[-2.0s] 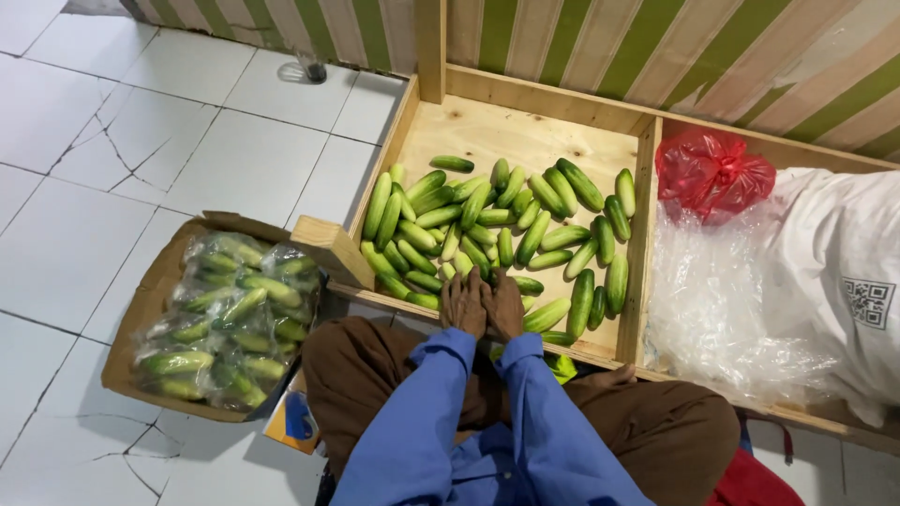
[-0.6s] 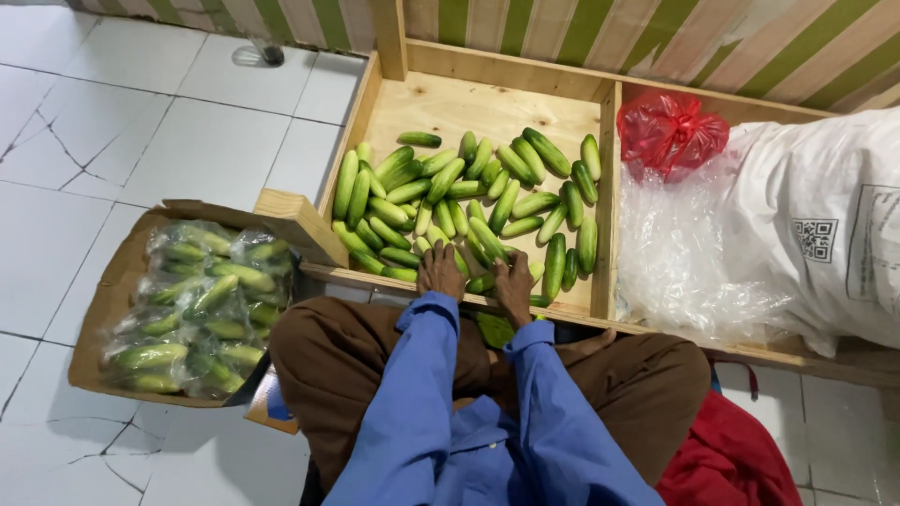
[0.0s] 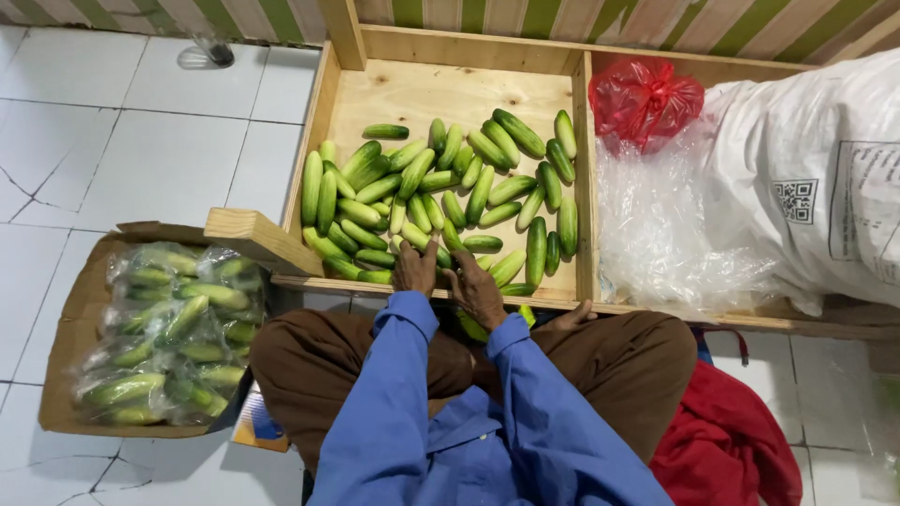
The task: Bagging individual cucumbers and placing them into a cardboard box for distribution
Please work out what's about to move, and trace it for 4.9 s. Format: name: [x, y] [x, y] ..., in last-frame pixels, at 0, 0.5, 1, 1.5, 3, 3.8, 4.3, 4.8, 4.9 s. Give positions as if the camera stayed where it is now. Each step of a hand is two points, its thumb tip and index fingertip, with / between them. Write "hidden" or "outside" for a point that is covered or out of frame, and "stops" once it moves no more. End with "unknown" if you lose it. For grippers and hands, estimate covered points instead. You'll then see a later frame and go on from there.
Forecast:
green cucumber: [439, 256] [439, 256] [436, 263] [425, 277] [488, 325] [492, 291] [479, 266] [584, 235] [595, 235]
yellow-green cloth: [474, 325] [474, 325] [497, 321] [509, 320] [495, 283] [493, 365] [468, 335] hidden hidden
left hand: [437, 238]/[415, 246] [433, 247]/[405, 236] [428, 250]/[400, 235] [410, 251]/[412, 247] [472, 288]/[475, 267] [466, 293]/[469, 272] [451, 251]/[465, 249] [588, 242]/[575, 237] [601, 236]/[579, 230]
right hand: [444, 273]/[451, 256] [474, 321]/[485, 308] [479, 329]/[481, 327] [517, 309]/[530, 292] [510, 300]/[506, 289] [503, 294]/[478, 317] [485, 359]/[474, 335] [638, 220]/[648, 205] [642, 220]/[637, 204]

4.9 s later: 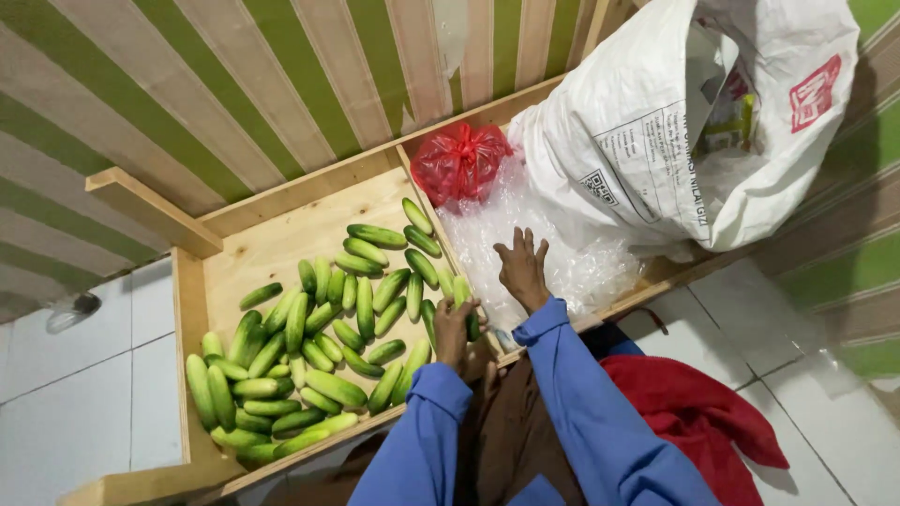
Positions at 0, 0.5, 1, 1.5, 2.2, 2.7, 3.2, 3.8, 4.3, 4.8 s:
green cucumber: [463, 302] [470, 292] [416, 338] [374, 364] [407, 352] [390, 366] [397, 369] [395, 375] [400, 395] [410, 388]
small clear plastic bag: hidden [523, 247] [414, 300] [365, 344] [324, 369] [328, 380] [347, 387] [355, 397] [352, 394] [375, 365]
left hand: [474, 297]/[460, 297] [473, 288]/[467, 272] [407, 300]/[415, 302] [340, 359]/[364, 341] [309, 377]/[311, 370] [317, 390]/[330, 381] [374, 411]/[363, 395] [346, 421]/[343, 415] [347, 403]/[344, 393] [415, 396]/[415, 374]
right hand: [507, 260]/[497, 249] [528, 243]/[530, 220] [485, 317]/[462, 317] [359, 390]/[377, 367] [392, 375]/[404, 369] [369, 399]/[376, 372] [382, 397]/[396, 382] [387, 404]/[396, 392] [399, 410]/[408, 391] [417, 415]/[420, 378]

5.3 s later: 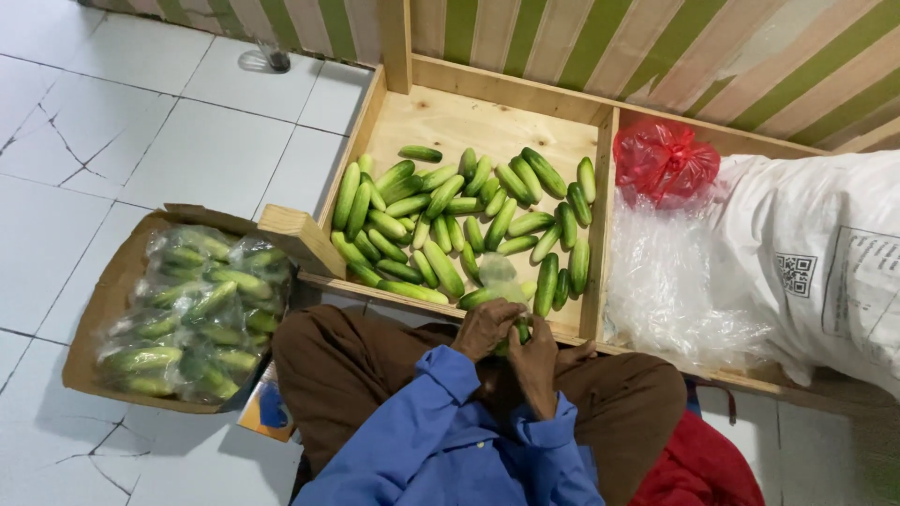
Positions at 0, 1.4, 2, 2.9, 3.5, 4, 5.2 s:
green cucumber: [517, 320] [497, 305] [500, 298] [504, 297] [505, 295] [503, 300] [504, 313]
small clear plastic bag: [502, 285] [497, 298] [501, 294] [507, 291] [505, 291] [503, 295] [507, 309]
left hand: [514, 314]/[521, 315] [486, 295]/[487, 287] [488, 279]/[491, 275] [495, 277]/[500, 279] [495, 276]/[489, 275] [505, 272]/[496, 272] [507, 287]/[516, 288]
right hand: [510, 327]/[523, 318] [516, 303]/[519, 292] [528, 285]/[530, 280] [536, 287]/[550, 252] [523, 282]/[528, 275] [512, 292]/[515, 279] [512, 295]/[522, 290]

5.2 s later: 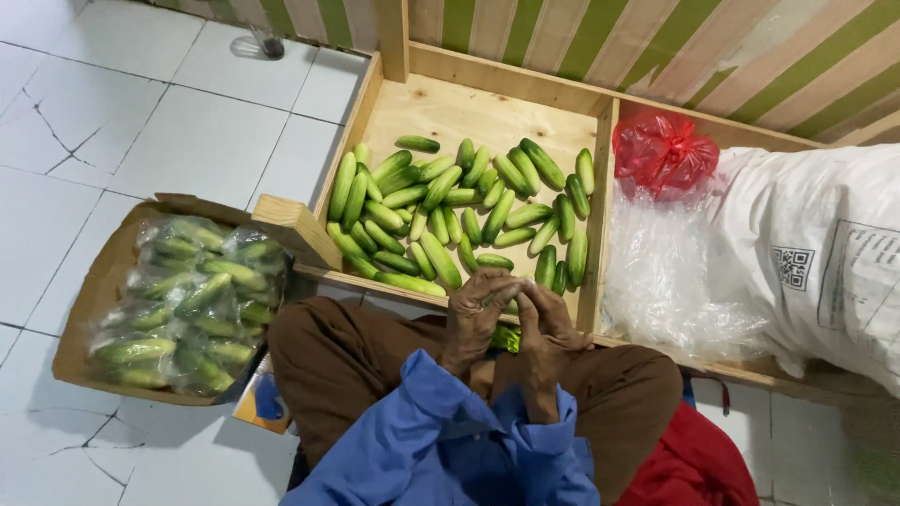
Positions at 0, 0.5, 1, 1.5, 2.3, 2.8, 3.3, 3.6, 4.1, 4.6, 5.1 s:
green cucumber: [506, 308] [497, 311] [480, 328] [485, 321] [460, 288] [446, 275] [464, 303] [462, 302] [457, 301] [467, 304] [467, 298]
small clear plastic bag: [509, 304] [501, 308] [484, 323] [488, 316] [461, 297] [449, 277] [464, 299] [461, 295] [456, 294] [464, 297] [465, 295]
left hand: [510, 281]/[518, 282] [511, 295]/[508, 281] [506, 301]/[508, 289] [511, 287]/[502, 279] [457, 303]/[474, 306] [469, 275]/[467, 293] [454, 282]/[455, 284] [458, 287]/[457, 280] [455, 287]/[449, 279] [470, 297]/[464, 281] [456, 290]/[454, 289]
right hand: [514, 290]/[524, 284] [508, 307]/[515, 300] [508, 301]/[513, 293] [507, 295]/[514, 287] [481, 331]/[481, 323] [471, 314]/[470, 310] [467, 294]/[464, 291] [466, 281]/[466, 276] [456, 285]/[454, 279] [465, 282]/[470, 300] [458, 306]/[470, 281]

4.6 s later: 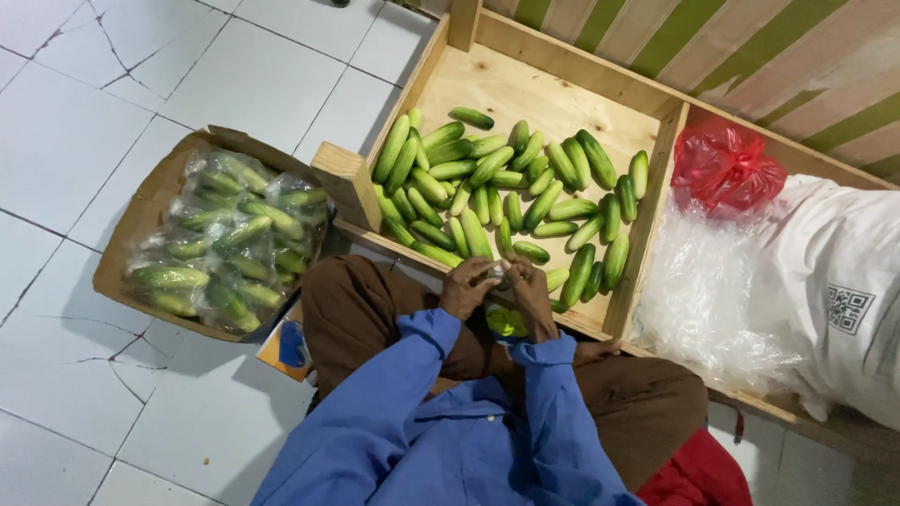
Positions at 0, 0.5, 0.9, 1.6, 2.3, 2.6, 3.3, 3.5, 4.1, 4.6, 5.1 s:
green cucumber: [498, 284] [497, 278] [499, 285] [502, 291] [511, 283] [512, 285] [511, 284] [512, 278] [507, 272] [500, 261] [486, 268]
left hand: [501, 279]/[497, 261] [487, 269]/[485, 268] [498, 265]/[492, 265] [501, 275]/[496, 278] [508, 283]/[500, 280] [511, 288]/[506, 280] [512, 277]/[510, 273] [501, 265]/[497, 267] [496, 255]/[494, 261] [491, 261]/[494, 244] [481, 257]/[476, 254]
right hand: [502, 262]/[503, 281] [489, 285]/[505, 262] [505, 278]/[511, 252] [508, 288]/[508, 281] [518, 286]/[522, 284] [516, 286]/[524, 284] [517, 282]/[520, 274] [509, 281]/[519, 257] [506, 271]/[511, 249] [502, 262]/[515, 231] [490, 254]/[490, 241]

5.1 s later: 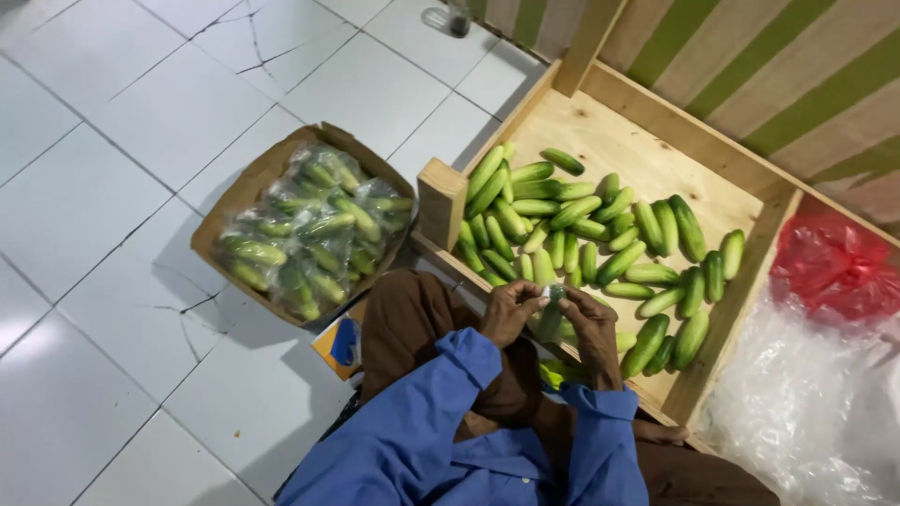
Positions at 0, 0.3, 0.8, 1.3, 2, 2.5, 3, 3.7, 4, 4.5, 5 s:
green cucumber: [551, 312] [533, 294] [446, 267] [354, 256] [349, 270] [357, 276] [356, 273] [350, 274] stops
small clear plastic bag: [550, 308] [530, 292] [443, 270] [351, 258] [347, 271] [356, 277] [356, 273] [350, 275] stops
left hand: [547, 300]/[542, 295] [521, 279]/[516, 283] [419, 265]/[418, 264] [326, 265]/[316, 267] [322, 291]/[320, 294] [336, 295]/[316, 288] [328, 281]/[316, 276] [359, 279]/[358, 281] [447, 280]/[448, 275] [494, 271]/[502, 234] [507, 251]/[503, 232]
right hand: [560, 299]/[561, 286] [545, 299]/[537, 283] [461, 290]/[462, 272] [381, 270]/[376, 254] [377, 263]/[365, 241] [380, 269]/[372, 250] [375, 279]/[379, 260] [387, 269]/[392, 267] [437, 288]/[435, 274] [506, 236]/[525, 206] [514, 250]/[517, 220]

